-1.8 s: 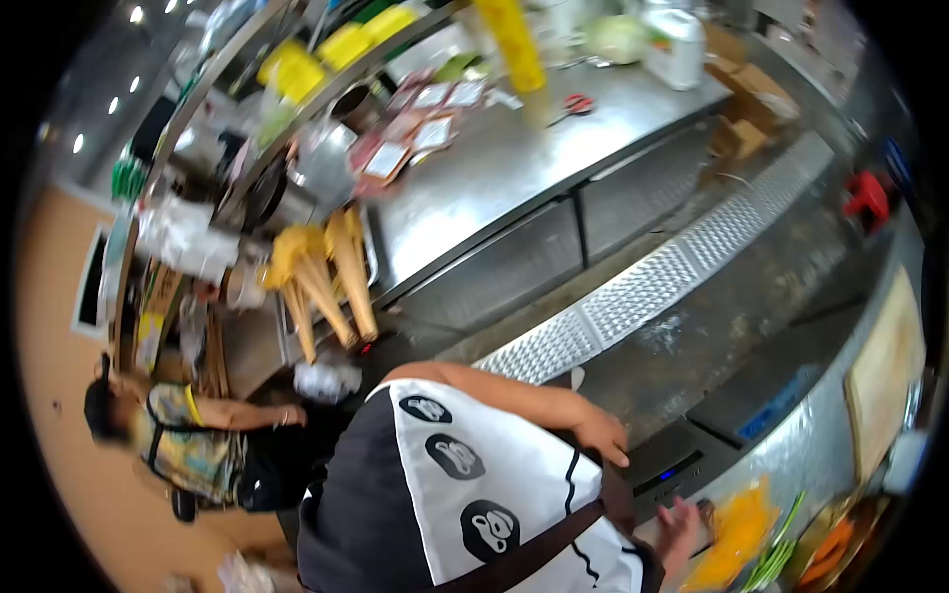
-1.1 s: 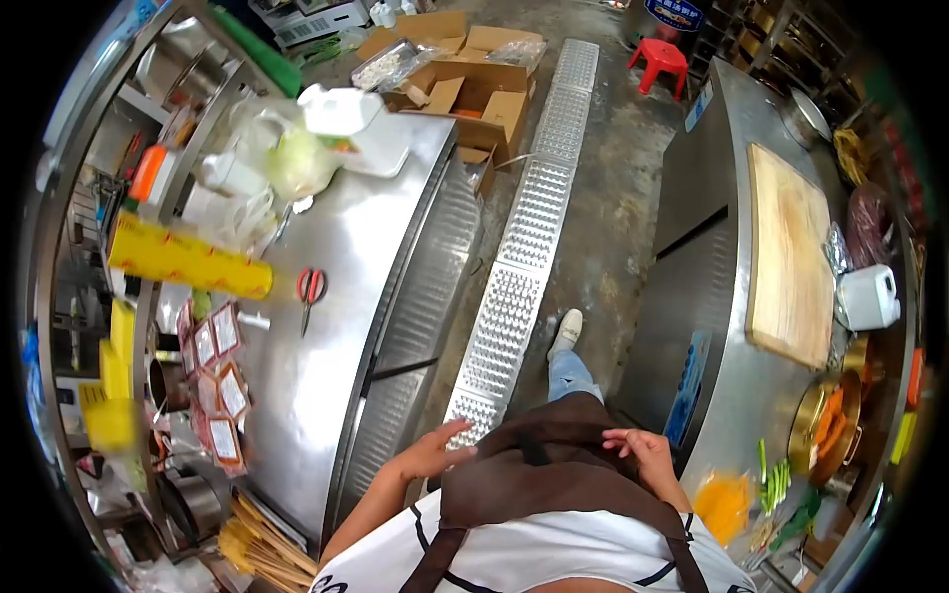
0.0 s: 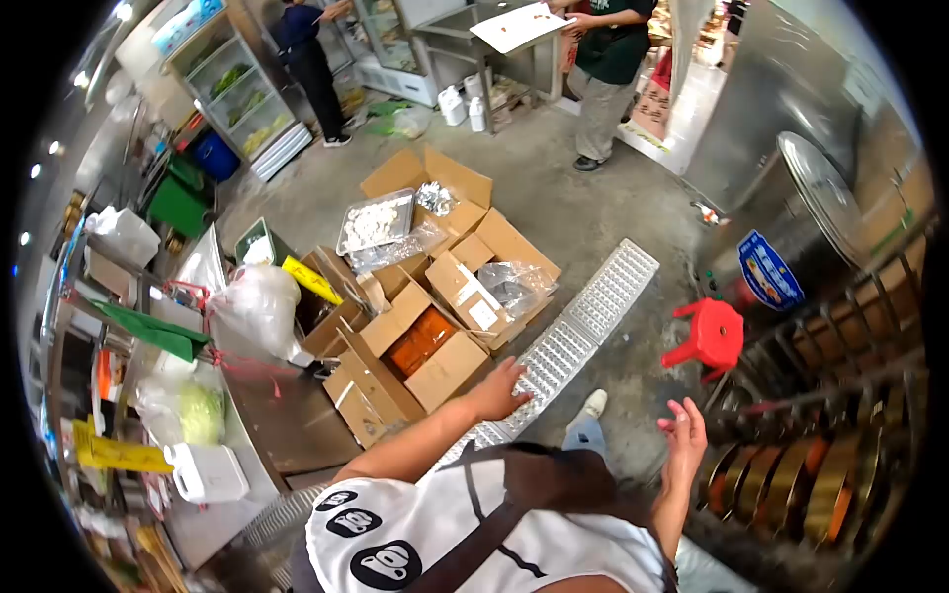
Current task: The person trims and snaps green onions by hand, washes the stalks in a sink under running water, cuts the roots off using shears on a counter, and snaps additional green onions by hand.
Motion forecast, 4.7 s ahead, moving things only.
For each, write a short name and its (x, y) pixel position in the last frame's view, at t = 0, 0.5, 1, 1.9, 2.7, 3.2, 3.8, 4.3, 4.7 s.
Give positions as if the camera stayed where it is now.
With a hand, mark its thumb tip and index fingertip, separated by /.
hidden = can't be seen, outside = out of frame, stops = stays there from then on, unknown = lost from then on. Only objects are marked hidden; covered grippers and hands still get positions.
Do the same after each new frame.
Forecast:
left hand: (530, 396)/(524, 366) (552, 287)/(531, 289) (582, 175)/(576, 189) (478, 96)/(477, 102) (349, 86)/(348, 91) (313, 93)/(314, 97) (310, 80)/(312, 82) (310, 76)/(312, 79) (370, 101)/(373, 101)
right hand: (682, 412)/(687, 396) (668, 190)/(663, 190) (655, 160)/(659, 169) (525, 82)/(522, 83) (404, 64)/(402, 66) (368, 64)/(372, 65) (362, 66)/(366, 69) (362, 76)/(368, 80) (392, 111)/(395, 111)

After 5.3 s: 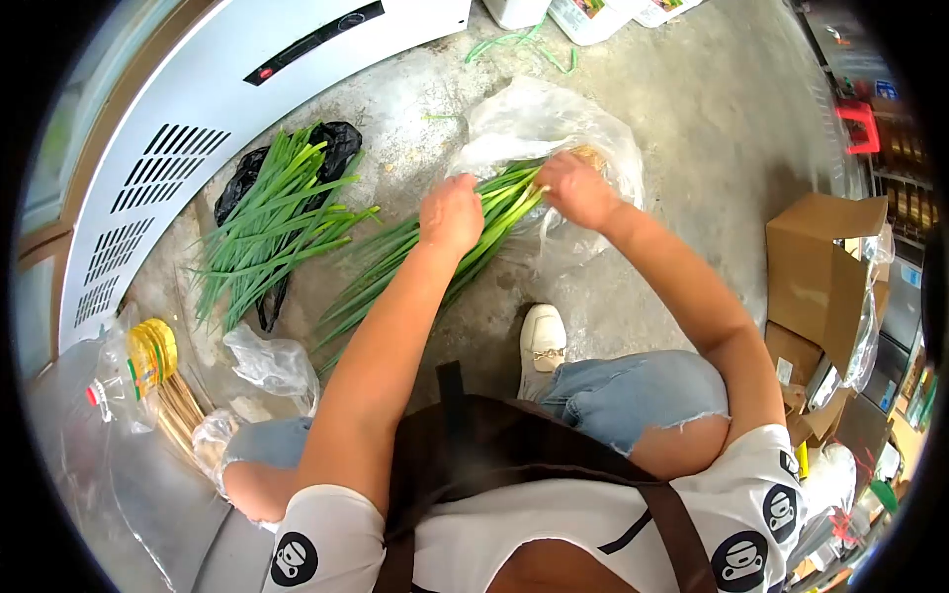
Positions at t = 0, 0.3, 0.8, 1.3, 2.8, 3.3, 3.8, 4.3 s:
bunch of green onion stalks: (526, 190) (520, 210) (494, 234) (505, 227) (507, 222) (513, 212) (502, 207) (519, 244)
bunch of green onion leaves: hidden hidden (401, 283) (412, 283) (409, 292) (412, 293) (441, 295) (398, 318)
left hand: (477, 197)/(472, 179) (495, 242)/(492, 223) (478, 251)/(479, 234) (467, 227)/(456, 223) (482, 241)/(477, 230) (489, 249)/(485, 231) (453, 207)/(444, 214) (484, 280)/(485, 266)
right hand: (549, 186)/(545, 185) (540, 210)/(531, 204) (511, 237)/(508, 225) (496, 236)/(507, 234) (522, 220)/(516, 216) (520, 226)/(523, 222) (503, 227)/(513, 225) (534, 248)/(530, 242)

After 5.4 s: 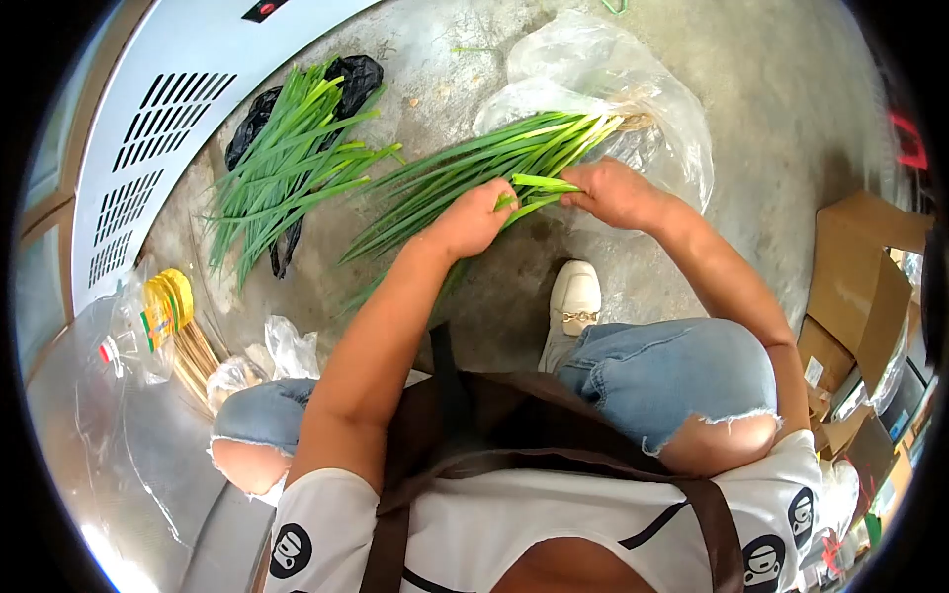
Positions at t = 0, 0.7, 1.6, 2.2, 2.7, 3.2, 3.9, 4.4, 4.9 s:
bunch of green onion stalks: (556, 185) (564, 164) (562, 146) (552, 186) (581, 98) (587, 106) (563, 122) (579, 105) (594, 107)
bunch of green onion leaves: (423, 264) (427, 253) (429, 222) (407, 230) (447, 228) (436, 178) (441, 204) (433, 167) (388, 175)
left hand: (510, 206)/(505, 206) (432, 156)/(432, 157) (512, 163)/(508, 145) (511, 203)/(511, 188) (488, 154)/(477, 134) (543, 139)/(554, 116) (488, 115)/(474, 101) (540, 143)/(536, 122) (520, 148)/(517, 127)
right hand: (567, 201)/(572, 192) (564, 179)/(571, 176) (575, 163)/(585, 156) (560, 196)/(565, 189) (595, 112)/(585, 105) (586, 132)/(585, 133) (581, 122)/(576, 115) (582, 131)/(586, 130) (586, 139)/(593, 144)

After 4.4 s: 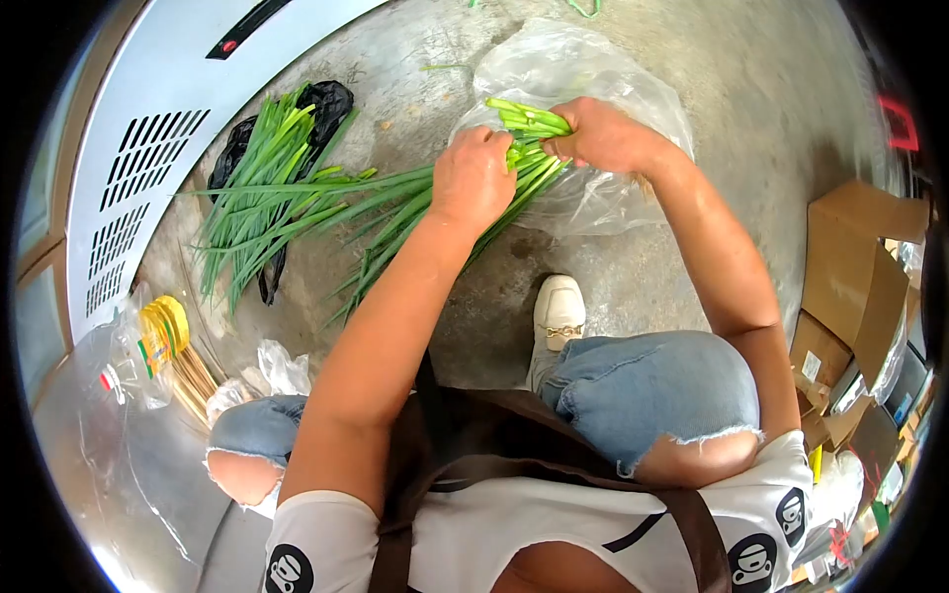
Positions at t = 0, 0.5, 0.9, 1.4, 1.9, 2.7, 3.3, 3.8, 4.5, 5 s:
bunch of green onion stalks: (546, 122) (560, 123) (607, 129) (597, 111) (558, 126) (550, 167) (570, 163) (562, 164) (536, 215) (547, 224)
bunch of green onion leaves: (397, 200) (353, 212) (256, 253) (248, 192) (259, 180) stops
bunch of green onion leaves: hidden hidden hidden hidden hidden (410, 225) (387, 230) (395, 244) (418, 310) (412, 286)
left hand: (508, 164)/(503, 142) (486, 172)/(483, 150) (347, 132)/(331, 128) (319, 156)/(292, 125) (443, 155)/(451, 141) (540, 189)/(530, 185) (500, 178)/(499, 178) (484, 181)/(472, 177) (510, 251)/(504, 235) (526, 243)/(517, 235)
right hand: (550, 149)/(555, 147) (553, 158)/(562, 162) (575, 157)/(576, 158) (577, 140)/(583, 137) (576, 136)/(568, 125) (572, 191)/(568, 173) (576, 186)/(574, 171) (569, 187)/(568, 179) (558, 209)/(550, 206) (572, 222)/(559, 213)

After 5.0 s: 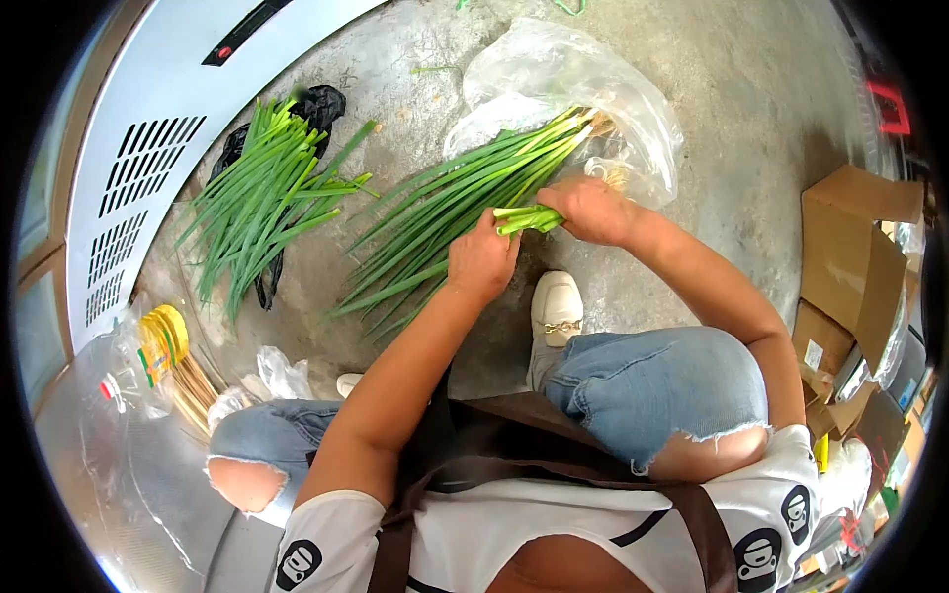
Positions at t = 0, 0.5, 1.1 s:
bunch of green onion stalks: (540, 218) (563, 145) (555, 158)
bunch of green onion leaves: (408, 285) (377, 267) (415, 234)
left hand: (519, 238)/(511, 231) (447, 177)/(441, 182) (532, 181)/(528, 170)
right hand: (564, 215)/(551, 206) (576, 168)/(569, 161) (568, 166)/(561, 154)

